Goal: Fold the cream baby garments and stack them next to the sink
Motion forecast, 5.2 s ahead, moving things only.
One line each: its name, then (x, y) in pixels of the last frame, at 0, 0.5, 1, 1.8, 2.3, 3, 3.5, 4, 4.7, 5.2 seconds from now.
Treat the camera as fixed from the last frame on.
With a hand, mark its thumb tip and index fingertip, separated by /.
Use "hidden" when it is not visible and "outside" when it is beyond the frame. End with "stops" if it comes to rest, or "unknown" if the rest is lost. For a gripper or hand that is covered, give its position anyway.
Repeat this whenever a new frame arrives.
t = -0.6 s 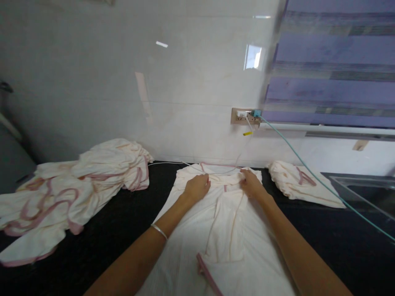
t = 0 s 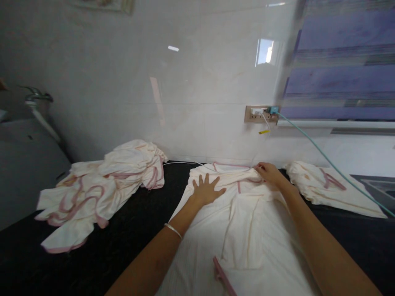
cream baby gown with pink trim: (231, 230) (233, 228) (235, 229) (234, 230) (224, 211) (244, 239) (229, 229) (228, 228) (227, 231) (226, 232)
left hand: (226, 190)/(218, 178) (225, 190)/(219, 178) (224, 191)/(218, 178) (228, 190)/(219, 184) outside/(240, 278) (253, 246)/(248, 243) unknown
right hand: (255, 170)/(255, 172) (264, 173)/(266, 177) (268, 178)/(263, 175) (266, 173)/(273, 169) (271, 190)/(261, 188) (274, 195)/(266, 197) (262, 173)/(266, 179) (257, 175)/(259, 177) (254, 176)/(256, 177) (255, 175)/(255, 174)

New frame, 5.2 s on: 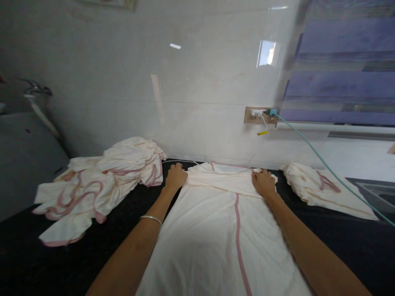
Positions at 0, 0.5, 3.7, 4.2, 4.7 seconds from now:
left hand: (184, 172)/(183, 167) (214, 182)/(211, 179) unknown
right hand: (253, 175)/(254, 174) (239, 180)/(241, 178) unknown

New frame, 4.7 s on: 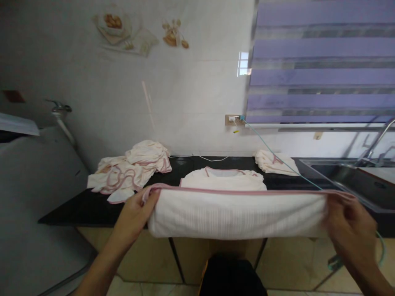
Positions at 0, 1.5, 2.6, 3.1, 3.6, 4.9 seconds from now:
cream baby gown with pink trim: (235, 206) (221, 191) (225, 192) (243, 191) (254, 193) (252, 190)
right hand: (334, 201)/(322, 198) (238, 169)/(240, 158) (223, 186)/(222, 180) (252, 163)/(243, 165) unknown

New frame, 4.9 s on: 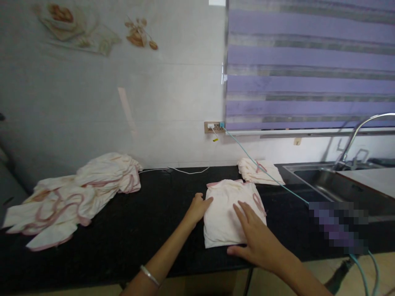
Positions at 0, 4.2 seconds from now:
cream baby gown with pink trim: (233, 212) (260, 171)
left hand: (214, 198)/(208, 196) (252, 166)/(253, 160)
right hand: (233, 247)/(235, 206) (253, 162)/(252, 159)

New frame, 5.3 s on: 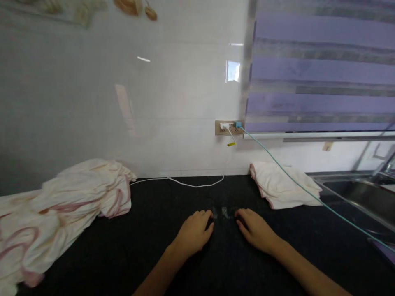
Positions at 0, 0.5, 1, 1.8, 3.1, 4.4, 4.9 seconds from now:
left hand: (213, 224)/(214, 223) (217, 224)/(218, 217) (220, 231)/(220, 225) (218, 234)/(219, 226) (218, 230)/(219, 225) (154, 207)/(148, 201) (140, 215)/(137, 213)
right hand: (241, 223)/(236, 220) (239, 227)/(234, 219) (237, 232)/(232, 225) (238, 232)/(233, 227) (241, 227)/(234, 225) stops

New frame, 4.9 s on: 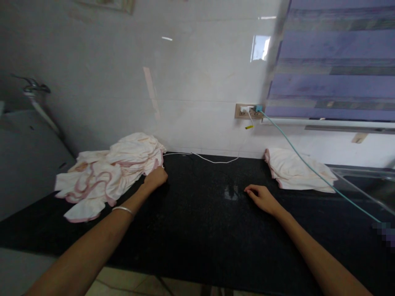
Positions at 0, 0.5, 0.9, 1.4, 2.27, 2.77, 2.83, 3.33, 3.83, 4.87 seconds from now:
cream baby pants with pink cuffs: (150, 156) (157, 149) (165, 142) (205, 163) (233, 186) (249, 198) (256, 199) (251, 237) (247, 248) outside
right hand: (248, 192)/(243, 193) (247, 193)/(243, 193) (242, 191)/(240, 189) (210, 155)/(213, 149) unknown

